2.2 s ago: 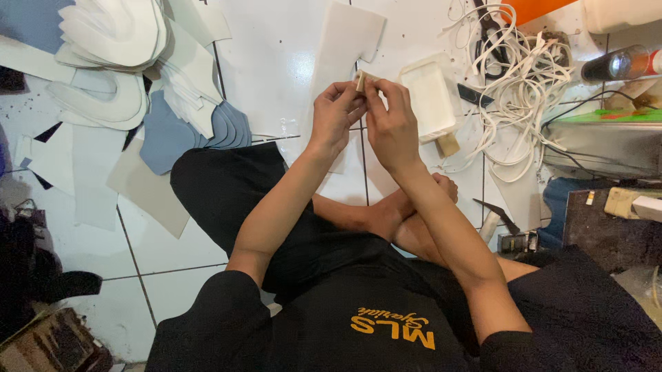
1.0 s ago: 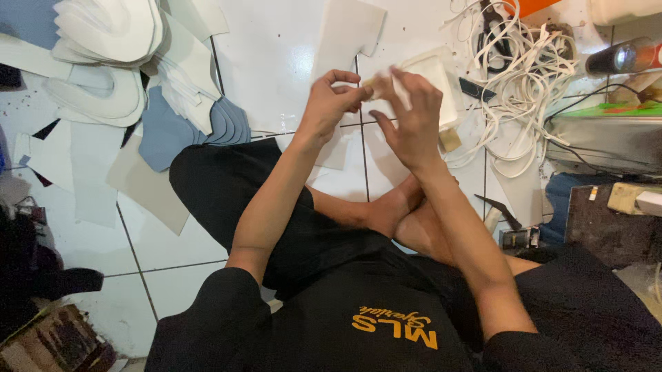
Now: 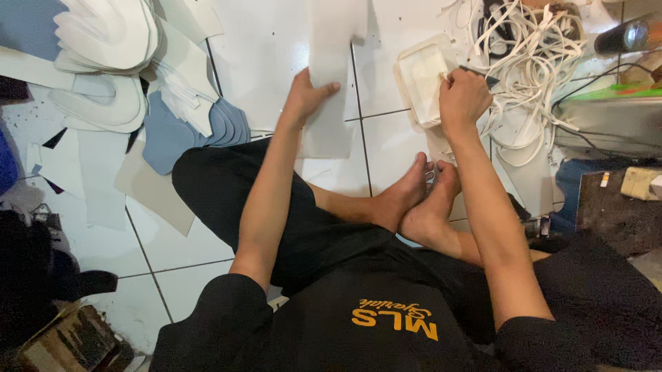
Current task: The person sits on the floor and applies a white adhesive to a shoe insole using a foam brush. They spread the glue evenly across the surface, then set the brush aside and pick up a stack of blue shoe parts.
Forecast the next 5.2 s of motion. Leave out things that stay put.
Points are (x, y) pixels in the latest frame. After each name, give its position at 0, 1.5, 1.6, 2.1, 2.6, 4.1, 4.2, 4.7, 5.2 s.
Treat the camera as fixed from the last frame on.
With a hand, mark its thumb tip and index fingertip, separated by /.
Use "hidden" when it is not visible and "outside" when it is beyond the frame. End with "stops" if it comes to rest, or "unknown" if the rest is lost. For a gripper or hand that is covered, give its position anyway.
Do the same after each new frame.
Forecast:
tan foam glue applicator: (446, 77) (330, 82) (326, 89) (334, 60) (328, 60) (334, 122) (325, 112) outside (336, 25)
left hand: (338, 86)/(328, 73) (308, 99)/(306, 55) (308, 98)/(307, 56) (309, 98)/(307, 57) (309, 89)/(312, 54) (307, 84)/(313, 48) (307, 88)/(313, 55) (310, 85)/(307, 38) (307, 87)/(308, 43)
right hand: (447, 80)/(451, 81) (336, 82)/(335, 78) (326, 82)/(324, 80) (337, 62)/(334, 63) (340, 67)/(332, 65) (343, 129)/(339, 126) (330, 115)/(326, 107) outside (343, 33)/(343, 31)

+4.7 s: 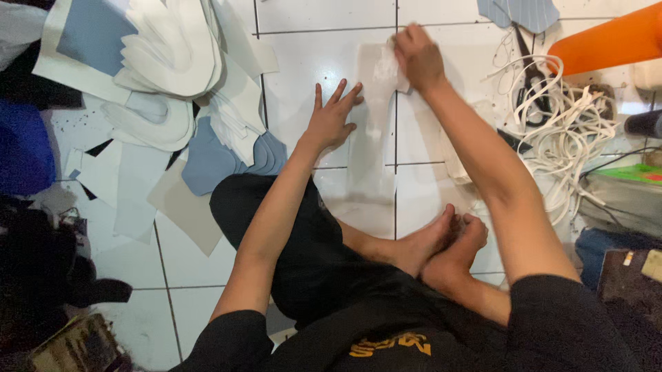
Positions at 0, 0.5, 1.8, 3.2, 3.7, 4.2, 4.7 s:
tan foam glue applicator: (395, 42) (388, 76) (364, 135) (463, 141) (413, 96) (368, 32) (376, 55)
left hand: (353, 127)/(359, 85) (351, 128)/(359, 90) (353, 127)/(359, 85) (354, 128)/(360, 101) (357, 114)/(349, 91) (357, 113)/(347, 82) (357, 114)/(357, 74)
right hand: (400, 51)/(398, 48) (392, 84)/(393, 82) (375, 129)/(368, 125) (468, 137)/(474, 138) (414, 100)/(414, 93) (368, 35)/(369, 31) (378, 60)/(378, 54)

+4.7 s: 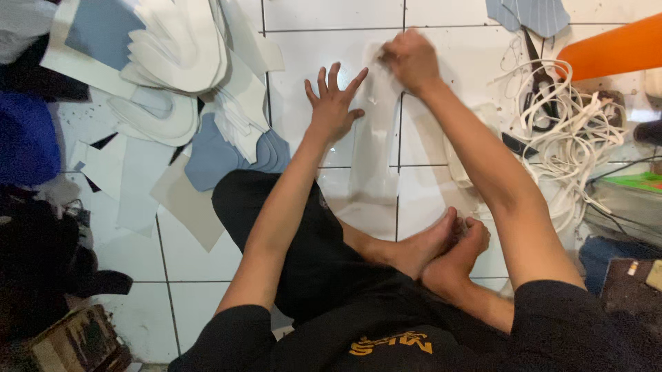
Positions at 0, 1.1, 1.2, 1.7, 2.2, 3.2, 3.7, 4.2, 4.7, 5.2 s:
tan foam glue applicator: (384, 54) (383, 177) (374, 210) (391, 70) (399, 23) (376, 201) (407, 196) (434, 193) (479, 172) (454, 174)
long beige shoe piece: (378, 124) (378, 124) (378, 124) (378, 124) (378, 124) (378, 124) (378, 124) (380, 113) outside outside
left hand: (363, 113)/(364, 73) (362, 128)/(368, 78) (362, 126)/(367, 75) (356, 133)/(362, 120) (356, 134)/(361, 120) (360, 137)/(364, 124) (359, 136)/(351, 121) (383, 139)/(372, 130) outside (380, 120)/(378, 127)
right hand: (385, 59)/(386, 53) (389, 181)/(383, 180) (381, 203)/(374, 203) (395, 69)/(395, 75) (400, 31)/(405, 34) (380, 197)/(379, 196) (409, 202)/(407, 196) (430, 194)/(431, 187) (471, 173)/(476, 168) (455, 177)/(471, 164)

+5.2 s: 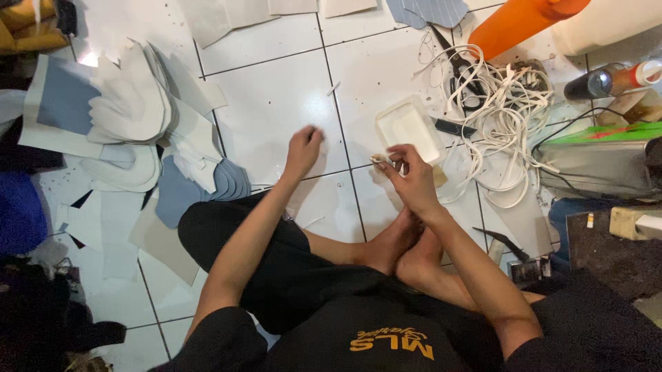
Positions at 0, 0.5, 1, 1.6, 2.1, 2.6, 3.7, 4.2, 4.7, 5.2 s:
left hand: (320, 129)/(322, 136) (302, 151)/(308, 143) (316, 138)/(311, 127) (315, 135)/(310, 127) (315, 138)/(312, 131) (315, 139)/(313, 132) (258, 150)/(276, 164) (296, 152)/(321, 154) (299, 159)/(311, 174) (293, 164)/(296, 165)
right hand: (382, 164)/(393, 150) (482, 101)/(488, 101) outside outside outside (398, 2)/outside (450, 28)/(452, 16) (311, 176)/(310, 157) (332, 195)/(335, 184) (400, 159)/(441, 120)

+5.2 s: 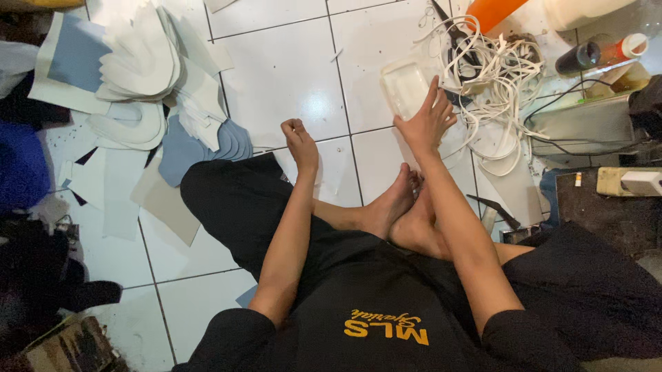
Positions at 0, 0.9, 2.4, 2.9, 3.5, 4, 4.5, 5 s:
white plastic glue tray: (410, 91) (435, 52) stops
stack of long white-and-blue shoe parts: (200, 103) (200, 103) (200, 103) (200, 103) (207, 97) (168, 73) (335, 88) (329, 118)
left hand: (294, 121)/(298, 124) (340, 86)/(340, 74) (313, 113)/(317, 113) (245, 90)/(234, 96) (201, 70)/(179, 89) (158, 42)/(177, 60) (359, 166)/(322, 124) (298, 133)/(311, 107)
right hand: (398, 121)/(438, 78) (354, 92)/(359, 94) (350, 121)/(325, 110) (378, 103)/(376, 99) (370, 108)/(366, 105) (369, 112)/(365, 110) (331, 111)/(343, 100) (367, 120)/(424, 56)

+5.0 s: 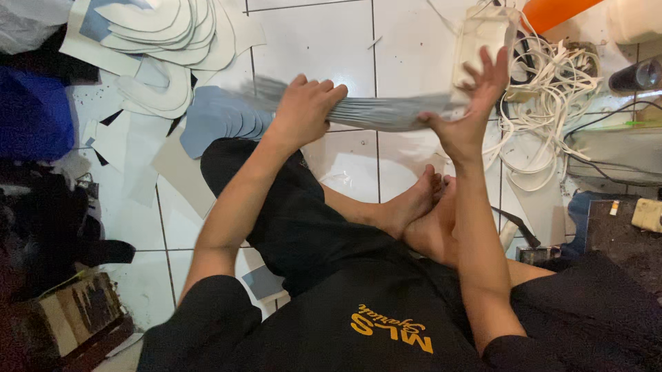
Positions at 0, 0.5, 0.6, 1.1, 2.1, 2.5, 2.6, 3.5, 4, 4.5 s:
tan foam glue applicator: (480, 104) (480, 104) (480, 104) (480, 104) (480, 104) (480, 104) (480, 104) (472, 110) (451, 85) (451, 92)
stack of long white-and-blue shoe parts: (362, 111) (359, 123) (355, 115) (346, 68) (362, 107) (350, 106) (355, 103) (389, 84) stops
left hand: (326, 121)/(344, 95) (347, 119)/(354, 112) (345, 127)/(359, 105) (340, 63)/(344, 57) (311, 67)/(335, 66) (345, 89)/(334, 77) (352, 91)/(335, 77) (339, 80)/(340, 75) (443, 98)/(440, 78) (422, 96)/(427, 92)
right hand: (403, 118)/(476, 57) (375, 132)/(371, 117) (371, 139)/(368, 112) (344, 119)/(354, 84) (370, 134)/(368, 96) (330, 123)/(352, 109) (338, 118)/(360, 102) (466, 110)/(475, 106) (455, 90)/(457, 81) (462, 90)/(462, 86)

